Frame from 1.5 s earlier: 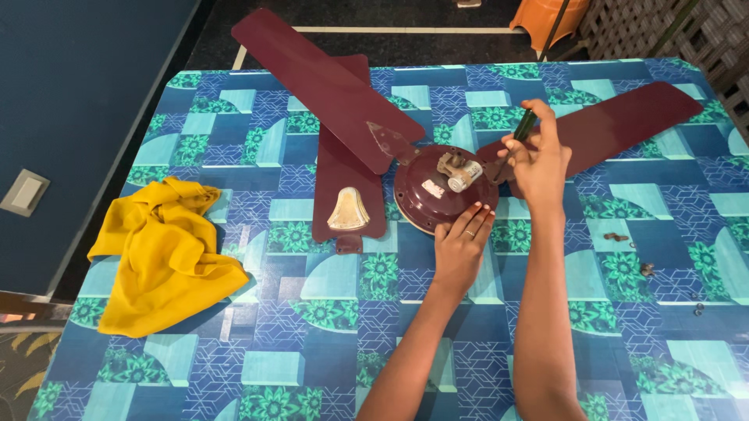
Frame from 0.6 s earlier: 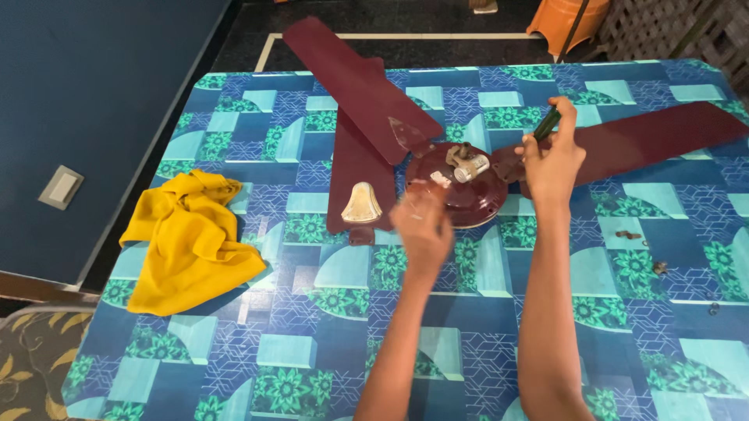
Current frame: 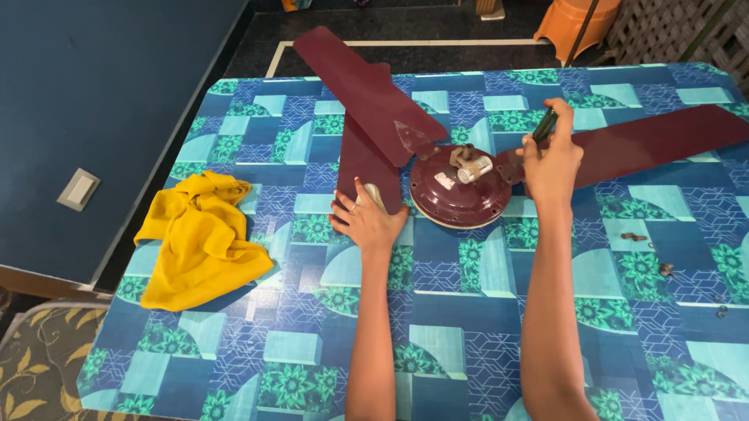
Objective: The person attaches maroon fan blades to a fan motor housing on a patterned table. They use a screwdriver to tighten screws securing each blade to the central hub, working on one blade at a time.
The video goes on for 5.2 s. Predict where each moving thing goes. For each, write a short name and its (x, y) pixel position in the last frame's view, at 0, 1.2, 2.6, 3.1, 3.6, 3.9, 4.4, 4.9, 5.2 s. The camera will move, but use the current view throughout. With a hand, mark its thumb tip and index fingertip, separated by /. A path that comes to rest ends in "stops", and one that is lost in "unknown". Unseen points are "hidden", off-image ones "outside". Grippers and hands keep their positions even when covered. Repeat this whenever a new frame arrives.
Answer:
maroon fan blade: (369, 154) (291, 131) (254, 215) (267, 244) stops
green-handled screwdriver: (540, 133) (577, 121) (489, 153) (473, 162) (461, 160) (468, 169) (480, 163) (471, 162) (469, 160)
left hand: (407, 208)/(354, 177) (335, 194)/(295, 190) (363, 224)/(356, 214) (347, 235)/(332, 227) stops
right hand: (530, 137)/(549, 101) (566, 129)/(623, 89) (472, 180)/(476, 139) (456, 185)/(466, 140) (443, 180)/(463, 145) (465, 214)/(462, 134) (469, 217)/(478, 150) (454, 214)/(474, 151) (453, 212)/(477, 153)

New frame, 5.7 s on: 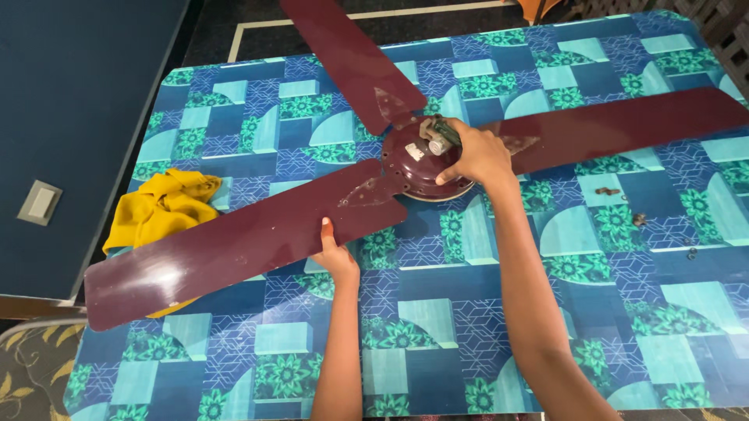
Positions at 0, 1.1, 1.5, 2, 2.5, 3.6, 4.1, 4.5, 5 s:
green-handled screwdriver: (448, 133) (672, 179) (653, 181) (653, 183) (643, 185) (429, 227) (449, 188) (440, 184) (426, 187)
small dark screw: (639, 220) (639, 220) (636, 215) (631, 219) (631, 223) (401, 287) stops
right hand: (442, 188)/(448, 121) (640, 206)/(674, 210) (630, 207)/(650, 209) (629, 218)/(654, 218) (631, 221)/(646, 220) (426, 249)/(430, 235) (435, 209)/(449, 187) (426, 208)/(441, 184) (415, 204)/(433, 186)

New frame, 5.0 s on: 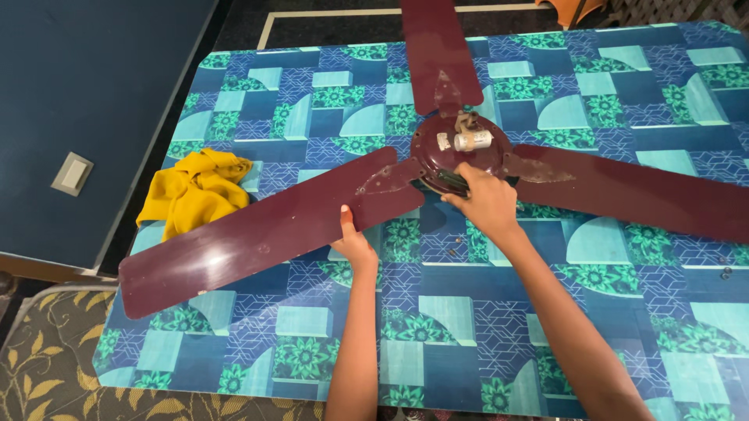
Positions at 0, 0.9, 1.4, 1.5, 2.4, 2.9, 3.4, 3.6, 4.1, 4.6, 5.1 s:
green-handled screwdriver: (455, 182) (446, 183) (445, 182) (444, 181) (462, 180) (459, 182) (450, 217) (447, 224) (454, 190) (422, 146) (420, 151)
right hand: (442, 198)/(462, 181) (435, 196)/(456, 184) (434, 196)/(454, 184) (433, 196)/(455, 184) (450, 192)/(461, 183) (448, 193)/(458, 181) (456, 239)/(459, 227) (461, 247)/(460, 233) (452, 202)/(452, 193) (415, 152)/(414, 141) (414, 155)/(415, 150)

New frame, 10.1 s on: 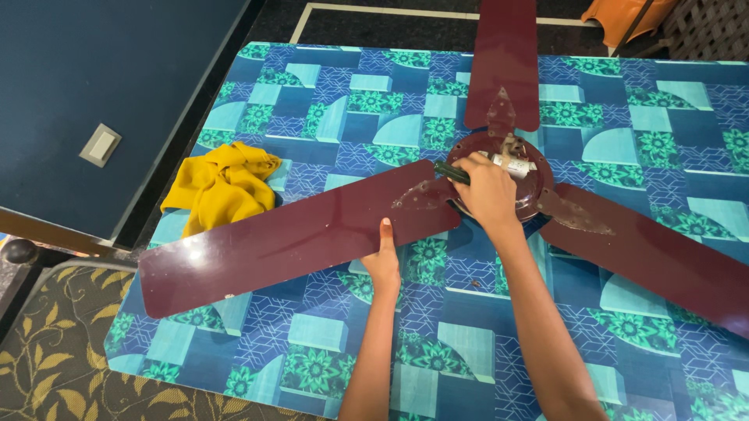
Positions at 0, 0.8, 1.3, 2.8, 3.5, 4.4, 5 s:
green-handled screwdriver: (453, 173) (450, 174) (452, 173) (453, 173) (453, 176) (482, 142) (489, 124)
right hand: (452, 177)/(454, 171) (453, 178)/(458, 176) (449, 177)/(457, 176) (445, 178)/(458, 174) (447, 181)/(452, 168) (477, 145)/(476, 130) (478, 128)/(494, 81)

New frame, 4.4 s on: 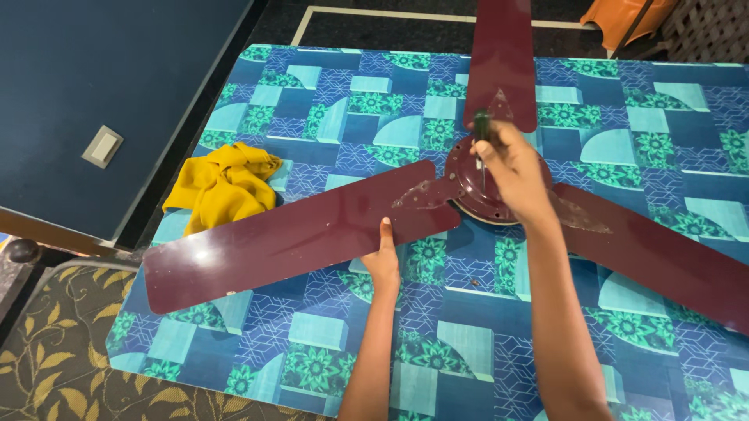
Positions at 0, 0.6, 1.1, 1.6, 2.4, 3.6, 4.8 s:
green-handled screwdriver: (482, 143) (489, 125) (481, 129) (478, 128) (471, 134) (471, 135) (467, 138)
right hand: (477, 145)/(476, 130) (478, 128)/(494, 82) (471, 132)/(484, 84) (465, 131)/(480, 84) (471, 122)/(482, 106) (466, 124)/(480, 103) (461, 128)/(480, 114)

